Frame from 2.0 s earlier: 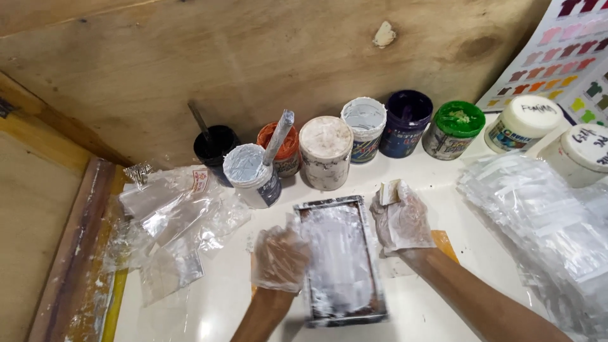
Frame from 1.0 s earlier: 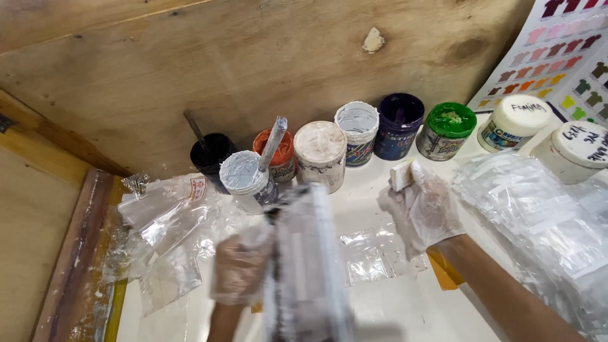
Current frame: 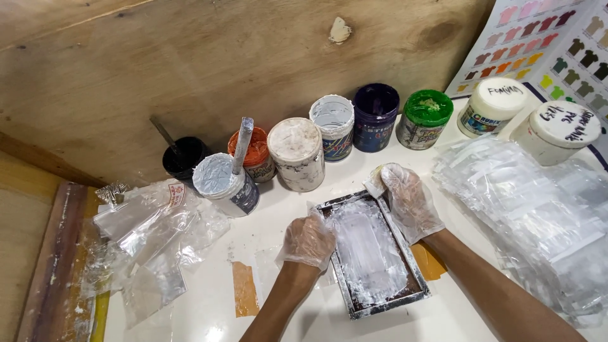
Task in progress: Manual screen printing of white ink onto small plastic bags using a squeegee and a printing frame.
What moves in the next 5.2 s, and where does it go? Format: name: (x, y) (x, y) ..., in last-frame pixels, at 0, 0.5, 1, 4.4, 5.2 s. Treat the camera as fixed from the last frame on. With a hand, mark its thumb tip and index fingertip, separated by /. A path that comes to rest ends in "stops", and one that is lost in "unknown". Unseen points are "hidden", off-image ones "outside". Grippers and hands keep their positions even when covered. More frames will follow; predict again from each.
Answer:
small wooden squeegee: (375, 182) (368, 191) (370, 202) (370, 274) (360, 199)
left hand: (327, 233)/(318, 237) (333, 235)/(322, 236) (332, 231)/(321, 235) (332, 240)/(314, 211) (328, 222)/(305, 203)
right hand: (375, 169)/(370, 174) (369, 179)/(363, 184) (362, 203)/(371, 214) (387, 259)/(372, 256) (358, 201)/(355, 194)

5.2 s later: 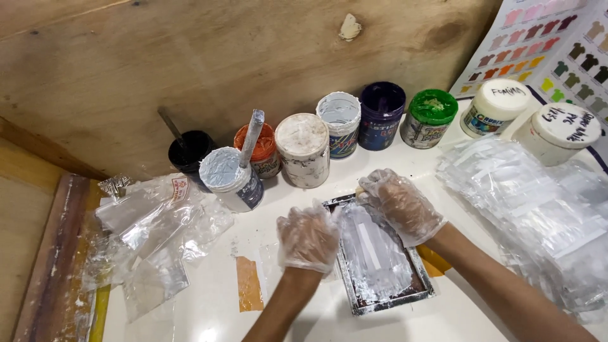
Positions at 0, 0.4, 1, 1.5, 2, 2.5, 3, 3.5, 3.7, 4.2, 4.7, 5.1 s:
small screen printing frame: (376, 252) (377, 249) (396, 226) (423, 215) (364, 321) (357, 316) stops
small wooden squeegee: (364, 194) (366, 190) (388, 164) (407, 141) (294, 314) outside hidden hidden hidden hidden hidden hidden
strip of clear plastic bags: (274, 266) (274, 266) (274, 266) (274, 266) (274, 266) (274, 266) (274, 266) (321, 258) (325, 257) (312, 197) (333, 145) (335, 175)
left hand: (333, 215)/(309, 197) (312, 223)/(296, 211) (311, 253)/(299, 209) (306, 254)/(299, 205) (269, 239)/(268, 209) (240, 220)/(261, 203) (365, 259)/(350, 194) (284, 197)/(271, 179) (280, 184)/(267, 182) (239, 164)/(243, 169) (257, 216)/(290, 202) (293, 256)/(298, 251)
right hand: (361, 196)/(358, 188) (371, 192)/(378, 177) (384, 187)/(401, 181) (424, 162)/(419, 166) (320, 287)/(317, 287) outside/(264, 310) (401, 136)/(352, 108) (305, 226)/(300, 223) (295, 232)/(297, 243) (318, 166)/(314, 171) (376, 115)/(371, 124) (373, 119)/(353, 119)

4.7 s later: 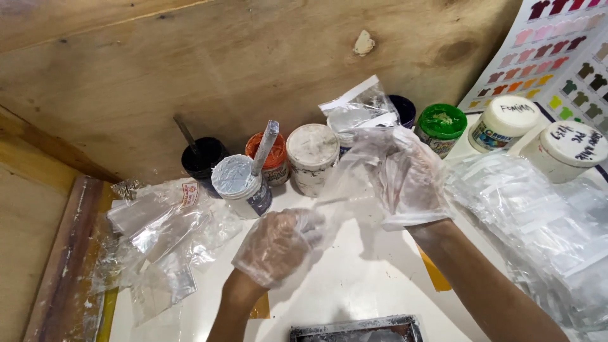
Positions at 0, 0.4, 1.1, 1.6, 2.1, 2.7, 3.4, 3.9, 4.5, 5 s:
strip of clear plastic bags: (347, 161) (349, 189) (421, 159) (574, 193) (555, 230) (540, 228) hidden hidden hidden hidden
left hand: (271, 229)/(303, 215) (307, 270)/(310, 264) (408, 244)/(405, 243) (600, 283)/outside outside (522, 326)/(533, 312) (480, 165)/(470, 161) (406, 164)/(396, 151) (271, 228)/(273, 226) (184, 248)/(189, 245)
right hand: (390, 134)/(386, 143) (386, 137)/(365, 135) (431, 126)/(431, 100) (536, 106)/(538, 123) (496, 161)/(507, 165) (509, 136)/(524, 153) (517, 105)/(508, 106) (486, 146)/(480, 158) (284, 237)/(287, 226) (242, 251)/(248, 239)

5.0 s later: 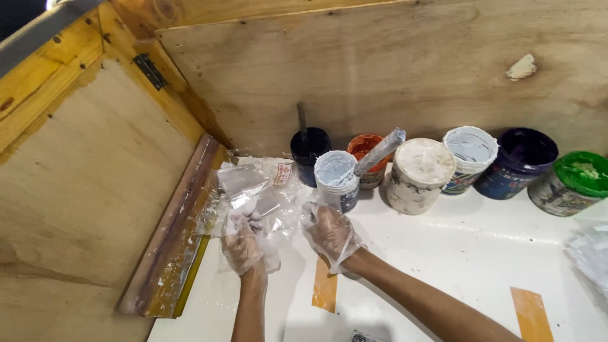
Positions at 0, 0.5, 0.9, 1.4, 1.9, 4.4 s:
strip of clear plastic bags: (280, 214) (273, 212) (271, 218) (269, 219) (295, 226) (397, 262)
left hand: (241, 218)/(247, 216) (234, 221)/(220, 220) (231, 229)/(219, 226) (237, 231)/(226, 230) (230, 225)/(220, 225) (333, 246)/(324, 229)
right hand: (294, 233)/(301, 223) (299, 221)/(311, 227) (295, 228)/(314, 230) (293, 233)/(300, 235) (356, 248)/(352, 239) (475, 246)/(474, 247)

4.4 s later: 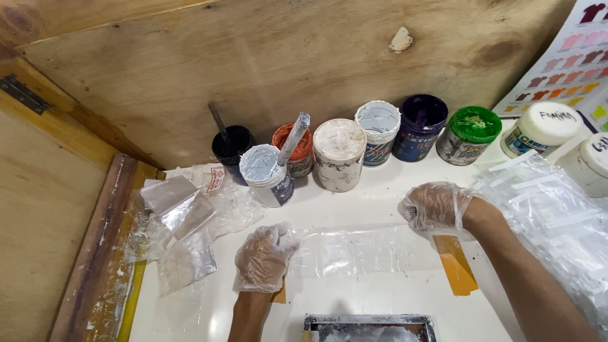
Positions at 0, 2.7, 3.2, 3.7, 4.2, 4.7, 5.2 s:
small screen printing frame: (369, 332) (337, 273) (265, 269) (293, 271) (294, 263) stops
small wooden squeegee: (310, 336) (335, 205) (352, 177) (329, 204) (304, 222) (300, 220) (289, 218)
left hand: (295, 243)/(286, 227) (300, 238)/(276, 240) (232, 237)/(226, 233) (237, 270)/(242, 227) (264, 235)/(241, 245) (263, 236)/(254, 223) (266, 237)/(248, 238)
right hand: (423, 224)/(422, 225) (347, 192)/(330, 184) (361, 172)/(362, 180) (338, 197)/(333, 206) (310, 215)/(307, 227) (305, 209)/(304, 221) (283, 211)/(290, 209)

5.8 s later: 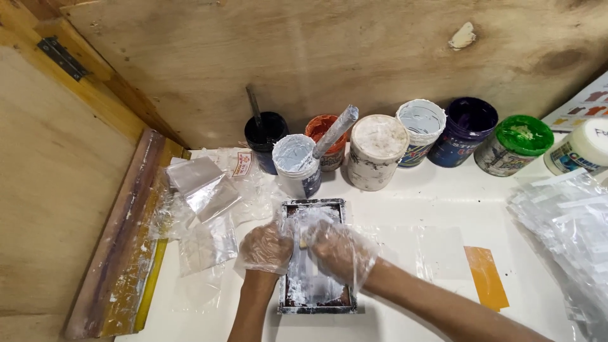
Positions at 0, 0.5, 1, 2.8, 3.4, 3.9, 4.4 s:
small screen printing frame: (316, 256) (315, 259) (315, 262) (304, 272) (347, 258) (344, 258) (347, 263)
small wooden squeegee: (305, 237) (309, 280) (303, 244) (391, 188) (377, 202) (366, 205) (365, 212)
left hand: (263, 231)/(257, 238) (258, 235)/(254, 243) (275, 238)/(269, 238) (257, 227)/(251, 243) (292, 222)/(282, 229) (308, 231)/(300, 234) (305, 235)/(294, 212)
right hand: (311, 247)/(312, 230) (331, 261)/(309, 274) (317, 233)/(318, 233) (402, 179)/(395, 185) (374, 194)/(367, 198) (369, 199)/(365, 207) (367, 208)/(362, 210)

